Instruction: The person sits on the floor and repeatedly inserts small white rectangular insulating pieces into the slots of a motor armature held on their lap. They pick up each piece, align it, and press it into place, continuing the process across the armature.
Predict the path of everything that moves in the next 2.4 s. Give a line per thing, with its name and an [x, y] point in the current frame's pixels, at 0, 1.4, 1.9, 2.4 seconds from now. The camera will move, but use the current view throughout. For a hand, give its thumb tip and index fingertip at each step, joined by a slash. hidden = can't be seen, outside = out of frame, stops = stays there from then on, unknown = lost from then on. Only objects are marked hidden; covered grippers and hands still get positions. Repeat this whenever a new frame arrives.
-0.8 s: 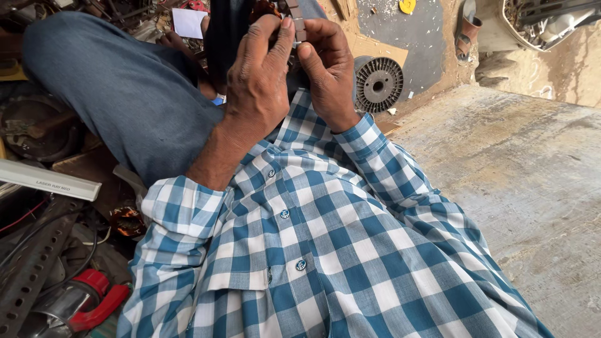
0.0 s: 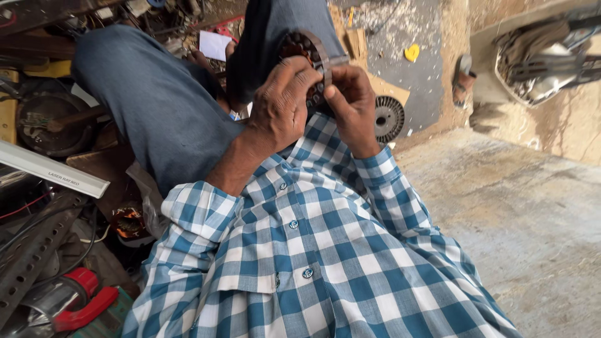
left hand: [302, 93]/[316, 72] outside unknown
right hand: [326, 87]/[331, 69] [330, 72]/[333, 55] [339, 62]/[337, 53] [337, 62]/[336, 52]

